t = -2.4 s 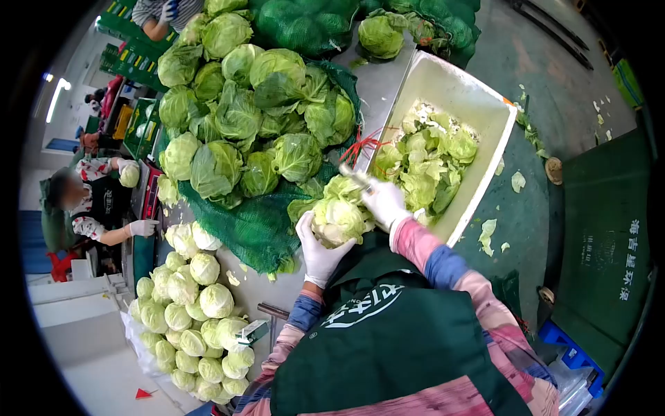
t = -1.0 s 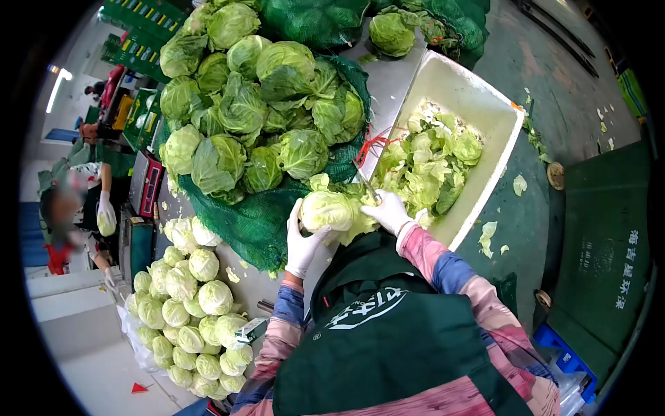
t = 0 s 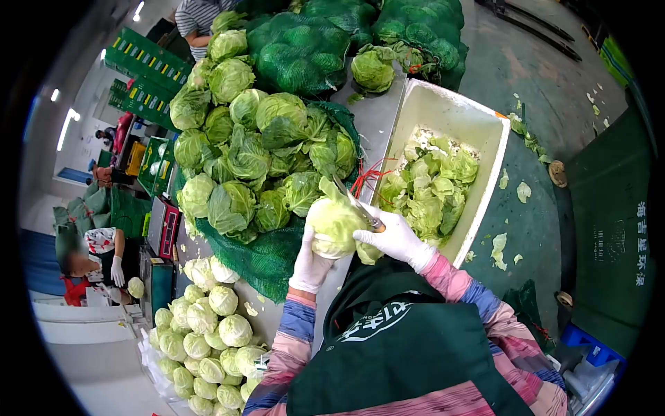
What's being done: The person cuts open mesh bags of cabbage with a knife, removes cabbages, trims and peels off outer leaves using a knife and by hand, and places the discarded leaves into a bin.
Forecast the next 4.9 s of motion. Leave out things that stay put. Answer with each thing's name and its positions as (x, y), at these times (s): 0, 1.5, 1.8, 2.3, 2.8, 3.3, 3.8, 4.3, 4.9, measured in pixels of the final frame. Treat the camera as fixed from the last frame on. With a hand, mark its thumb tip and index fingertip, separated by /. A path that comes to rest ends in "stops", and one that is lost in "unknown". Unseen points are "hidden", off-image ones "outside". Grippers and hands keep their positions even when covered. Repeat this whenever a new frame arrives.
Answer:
knife: (355, 204) (337, 234) (335, 228) (388, 200) (403, 201) (369, 211) (329, 188) (353, 202) (367, 191)
pale green cabbage: (335, 224) (333, 229) (333, 228) (337, 235) (331, 235) (322, 225) (322, 219) (315, 224) (338, 242)
left hand: (308, 226)/(328, 215) (358, 242)/(322, 220) (362, 241)/(324, 216) (358, 252)/(318, 224) (346, 254)/(314, 225) (351, 247)/(303, 211) (302, 229)/(325, 210) (290, 224)/(332, 206) (314, 231)/(347, 219)
right hand: (352, 236)/(359, 198) (354, 241)/(351, 208) (351, 237)/(345, 207) (371, 222)/(386, 187) (389, 207)/(388, 203) (362, 219)/(357, 212) (345, 220)/(343, 193) (337, 220)/(336, 182) (348, 203)/(355, 197)

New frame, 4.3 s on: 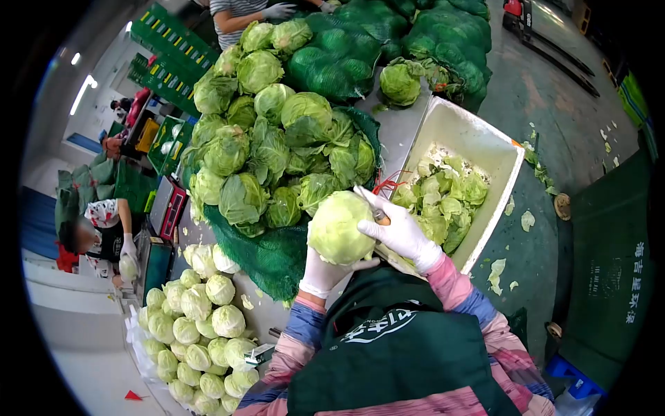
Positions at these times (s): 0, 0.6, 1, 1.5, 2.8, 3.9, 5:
knife: (374, 211) (385, 201) (344, 215) (384, 240) (394, 211) (377, 178) (368, 232)
pale green cabbage: (342, 228) (355, 248) (339, 245) (199, 275) (177, 268) hidden hidden
green cabbage: (318, 192) (318, 192) (318, 192) (318, 192) (335, 200) (344, 219) (354, 234)
left hand: (308, 224)/(350, 212) (328, 233)/(361, 226) (319, 239)/(349, 230) (198, 285)/(206, 274) (326, 221)/(329, 208) (345, 215)/(322, 214) (363, 251)/(336, 215)
right hand: (358, 226)/(359, 189) (365, 210)/(372, 206) (355, 247)/(356, 218) (372, 249)/(383, 250) (389, 220)/(393, 207) (386, 194)/(397, 189) (376, 243)/(382, 242)

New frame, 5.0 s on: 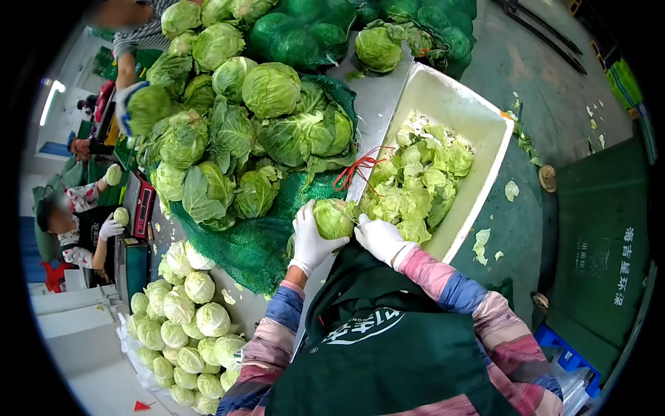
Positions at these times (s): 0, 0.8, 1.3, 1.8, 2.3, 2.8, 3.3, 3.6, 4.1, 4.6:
knife: (348, 216) hidden hidden hidden hidden (333, 216) (393, 190) (326, 213) (328, 202) (418, 173)
left hand: (344, 238)/(312, 200) (345, 233)/(311, 200) (340, 236)/(312, 201) (342, 235)/(311, 215) (337, 252)/(319, 208) (349, 237)/(322, 203) (339, 242)/(303, 205) (341, 236)/(316, 196) (345, 232)/(311, 198) (335, 235)/(301, 210)
right hand: (358, 228)/(365, 226) (373, 208)/(386, 187) (351, 206)/(355, 194) (396, 193)/(393, 200) (354, 212)/(354, 201) (346, 231)/(350, 197) (382, 200)/(394, 173) (335, 229)/(352, 198) (341, 217)/(348, 195) (408, 178)/(417, 169)

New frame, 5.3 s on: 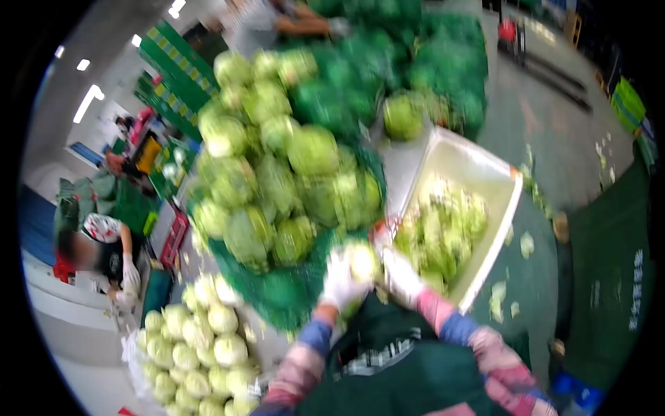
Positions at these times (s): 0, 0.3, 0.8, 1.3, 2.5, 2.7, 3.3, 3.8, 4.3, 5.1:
knife: (391, 247) (370, 254) (360, 255) (350, 255) (365, 256) (383, 243) (357, 251) (346, 247) (361, 254) (395, 223)
green cabbage: (359, 263) (360, 262) (354, 267) (343, 273) (354, 266) (357, 267) (344, 269) (345, 279) (339, 281) (346, 254)
left hand: (372, 283)/(351, 245) (369, 281)/(348, 247) (369, 282)/(338, 263) (347, 289)/(323, 259) (365, 284)/(340, 254) (362, 286)/(335, 258) (354, 285)/(324, 264) (356, 299)/(327, 273) (351, 301)/(320, 274) (323, 264)/(346, 251)
right hand: (380, 259)/(380, 255) (372, 266)/(380, 246) (385, 245)/(385, 243) (348, 271)/(358, 256) (361, 264)/(363, 249) (386, 246)/(384, 243) (354, 268)/(359, 252) (338, 271)/(357, 247) (350, 261)/(356, 251) (382, 254)/(404, 214)

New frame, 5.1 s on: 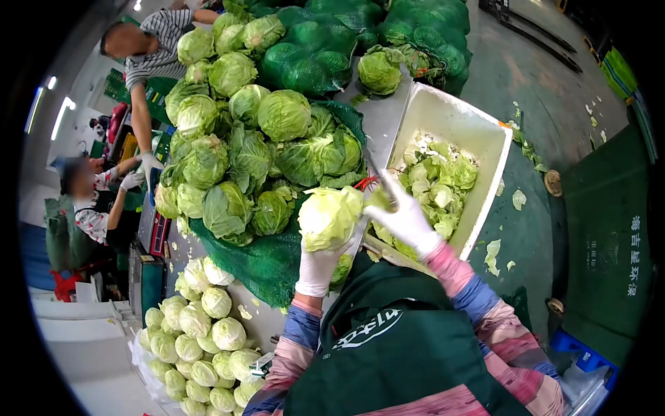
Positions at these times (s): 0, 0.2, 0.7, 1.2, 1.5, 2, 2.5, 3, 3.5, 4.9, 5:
knife: (378, 179) (336, 193) (404, 170) (386, 199) (358, 196) (365, 191) (366, 190) (364, 205) (362, 219) (358, 209) (358, 208)
green cabbage: (328, 217) (331, 215) (338, 231) (336, 236) (328, 223) (331, 226) (337, 219) (394, 193) (258, 255) (165, 247) (164, 237)
left hand: (304, 231)/(329, 214) (313, 228)/(333, 211) (331, 247)/(340, 218) (320, 236)/(338, 219) (310, 226)/(345, 217) (293, 220)/(331, 205) (300, 220)/(335, 203) (308, 234)/(334, 227) (215, 278)/(222, 255) (154, 222)/(141, 234) (152, 199)/(134, 210)
right hand: (367, 214)/(388, 169) (333, 239)/(351, 179) (396, 188)/(406, 179) (368, 210)/(372, 208) (352, 236)/(356, 188) (366, 224)/(364, 200) (361, 216)/(363, 187) (400, 200)/(378, 195) (349, 228)/(348, 226) (355, 230)/(362, 223) (361, 227)/(368, 216)

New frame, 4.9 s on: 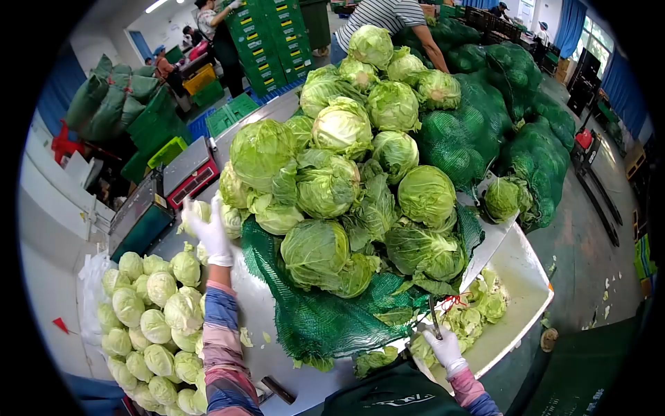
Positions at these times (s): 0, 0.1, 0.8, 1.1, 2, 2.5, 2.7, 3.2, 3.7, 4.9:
knife: (434, 317) (435, 316) (477, 338) (473, 340) (442, 308) (454, 317) (484, 316) (438, 320) (440, 320) (431, 324)
light green cabbage: (342, 129) (342, 129) (344, 126) (345, 127) (409, 313) (388, 302) (400, 310) (421, 319) (424, 317) (405, 333)
left hand: (215, 199)/(187, 196) (241, 181)/(203, 170) (363, 120)/(326, 95) (370, 137)/(325, 105) (411, 339)/(413, 297) (394, 304)/(380, 293) (417, 319)/(394, 290) (432, 343)/(422, 295) (435, 341)/(423, 294) (416, 360)/(396, 323)
right hand: (424, 335)/(429, 329) (430, 335)/(438, 326) (469, 358)/(479, 344) (466, 359)/(476, 344) (429, 318)/(429, 314) (444, 332)/(446, 319) (477, 334)/(491, 324) (443, 340)/(449, 336) (441, 335)/(446, 333) (430, 334)/(433, 322)

